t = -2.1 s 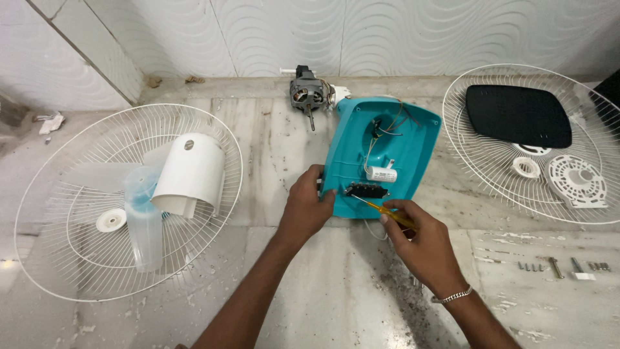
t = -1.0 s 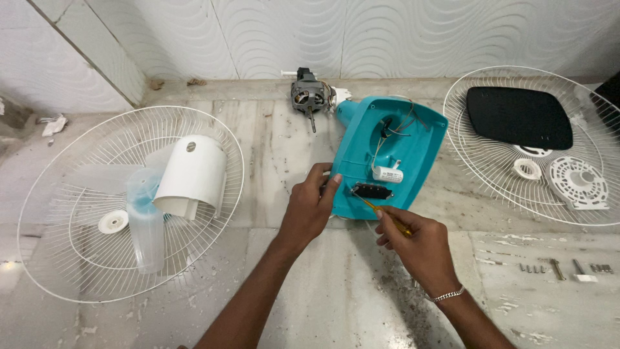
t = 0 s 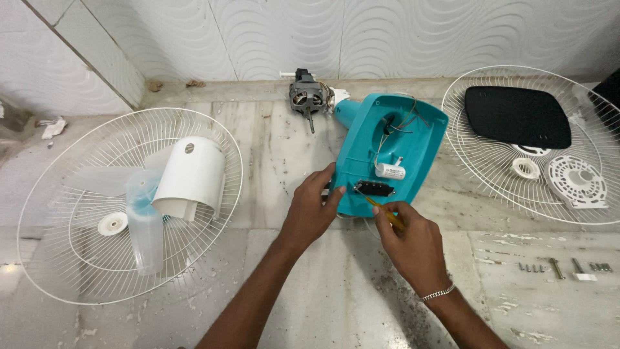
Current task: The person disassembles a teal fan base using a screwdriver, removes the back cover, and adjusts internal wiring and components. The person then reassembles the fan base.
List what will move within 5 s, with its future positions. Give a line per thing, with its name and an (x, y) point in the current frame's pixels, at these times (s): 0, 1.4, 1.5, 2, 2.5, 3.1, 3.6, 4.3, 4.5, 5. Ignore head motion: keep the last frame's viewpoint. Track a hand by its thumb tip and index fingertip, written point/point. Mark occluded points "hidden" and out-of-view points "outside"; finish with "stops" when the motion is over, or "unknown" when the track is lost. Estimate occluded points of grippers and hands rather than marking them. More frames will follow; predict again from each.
yellow screwdriver: (383, 210) (390, 204) (384, 206) (381, 209) (380, 209) (364, 202) (393, 202) (381, 209) stops
right hand: (377, 213)/(384, 216) (381, 205)/(385, 198) (378, 207)/(382, 205) (373, 209)/(378, 209) (373, 209)/(378, 209) (379, 218)/(371, 197) (387, 203)/(391, 195) (375, 207)/(378, 210) (373, 204)/(370, 221) (378, 205)/(376, 225)

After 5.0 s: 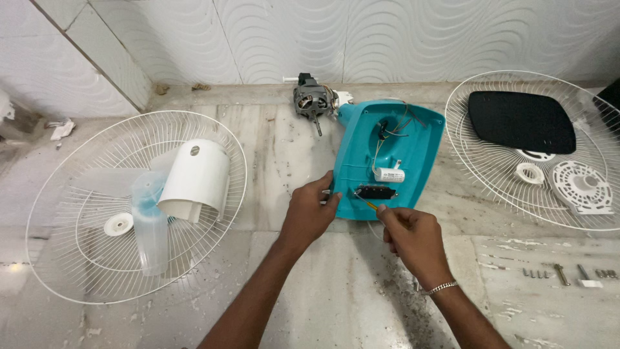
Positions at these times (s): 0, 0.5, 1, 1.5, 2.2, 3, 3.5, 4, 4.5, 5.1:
teal fan base with attached motor: (387, 160) (383, 154) (377, 156) stops
yellow screwdriver: (380, 210) (369, 203) (377, 207) (389, 206) (386, 207) (382, 207) (366, 202) (389, 203) (380, 208) (379, 208)
right hand: (380, 208)/(378, 228) (369, 210)/(375, 208) (372, 214)/(378, 198) (383, 206)/(387, 203) (379, 209)/(381, 205) (376, 209)/(377, 202) (385, 219)/(367, 198) (381, 205)/(383, 195) (373, 209)/(376, 200) (373, 210)/(376, 201)

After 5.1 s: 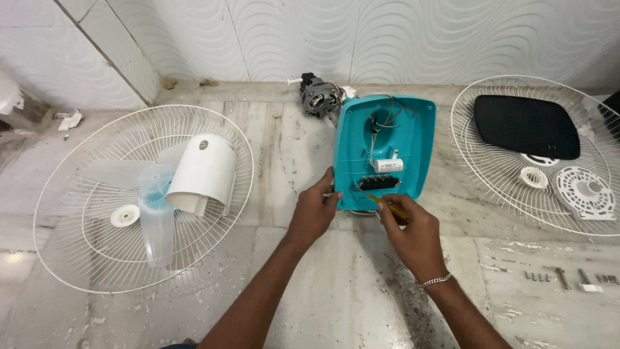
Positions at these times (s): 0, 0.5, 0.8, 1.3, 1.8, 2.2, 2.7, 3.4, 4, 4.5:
yellow screwdriver: (387, 207) (384, 209) (371, 199) (402, 197) (385, 208) (380, 208) (383, 208) (385, 209) (365, 201) (391, 200)
left hand: (341, 194)/(331, 164) (341, 193)/(334, 165) (339, 194)/(331, 167) (343, 187)/(329, 155) (337, 186)/(330, 154) (337, 190)/(328, 150) (336, 190)/(333, 153) stops
right hand: (380, 208)/(383, 200) (377, 211)/(382, 202) (379, 215)/(373, 200) (397, 199)/(403, 190) (379, 206)/(378, 208) (376, 208)/(375, 209) (379, 204)/(377, 207) (379, 205)/(378, 209) (373, 224)/(366, 203) (383, 201)/(388, 197)

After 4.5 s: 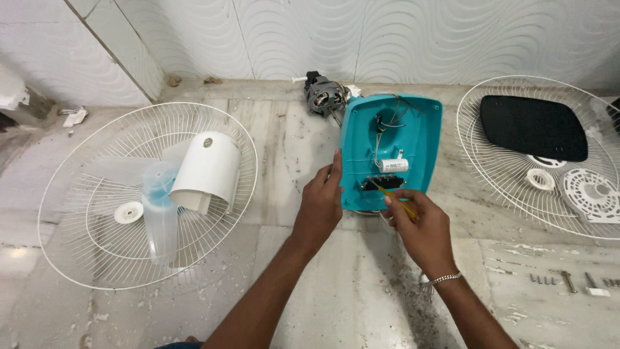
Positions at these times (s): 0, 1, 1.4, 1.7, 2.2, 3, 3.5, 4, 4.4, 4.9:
yellow screwdriver: (396, 201) (393, 205) (380, 205) (373, 199) (394, 200) (388, 205) (371, 198) (391, 203) (385, 205) (383, 205)
right hand: (388, 201)/(393, 197) (389, 201)/(384, 207) (376, 211)/(380, 204) (391, 220)/(375, 197) (391, 195)/(387, 201) (380, 206)/(385, 200) (387, 218)/(375, 201) (384, 198)/(386, 202) (380, 202)/(383, 206) (380, 204)/(383, 207)

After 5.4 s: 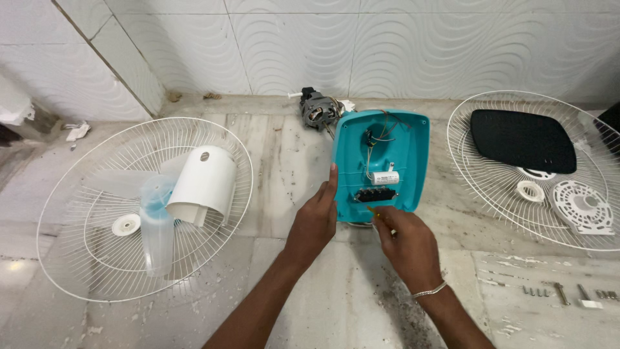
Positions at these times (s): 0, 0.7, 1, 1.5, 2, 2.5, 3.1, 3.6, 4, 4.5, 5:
yellow screwdriver: (380, 218) (379, 216) (378, 217) (368, 210) (382, 214) (381, 217) (368, 209) (431, 202) (462, 217) (457, 220) (449, 234)
left hand: (335, 204)/(332, 164) (335, 204)/(334, 164) (335, 204)/(333, 164) (333, 202)/(333, 163) (335, 203)/(332, 161) (335, 204)/(332, 162) (334, 204)/(333, 163) (336, 203)/(336, 163) (338, 184)/(344, 168) (342, 177)/(340, 179) (331, 183)/(322, 162)
right hand: (375, 221)/(375, 208) (380, 212)/(380, 220) (378, 213)/(379, 220) (371, 222)/(370, 210) (378, 210)/(381, 216) (377, 212)/(378, 217) (377, 225)/(373, 210) (422, 204)/(430, 195) (459, 223)/(467, 220) (451, 221)/(460, 215) (366, 209)/(373, 206)

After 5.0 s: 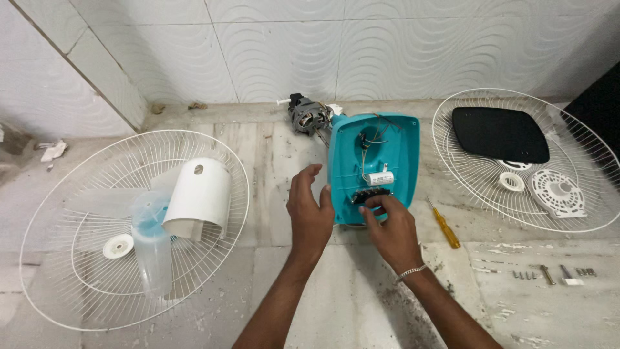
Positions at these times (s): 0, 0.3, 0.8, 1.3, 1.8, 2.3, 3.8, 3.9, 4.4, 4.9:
left hand: (328, 186)/(318, 167) (335, 194)/(321, 177) (334, 202)/(328, 189) (332, 202)/(327, 189) (331, 203)/(326, 190) (331, 203)/(326, 190) (330, 201)/(319, 180) (335, 204)/(314, 174) (378, 204)/(375, 199) (383, 209)/(381, 210)
right hand: (363, 209)/(369, 206) (353, 201)/(362, 205) (354, 200)/(359, 205) (360, 212)/(355, 206) (357, 215)/(351, 206) (358, 218)/(350, 208) (365, 209)/(367, 200) (367, 206)/(370, 198) (396, 206)/(390, 199) (393, 215)/(393, 207)

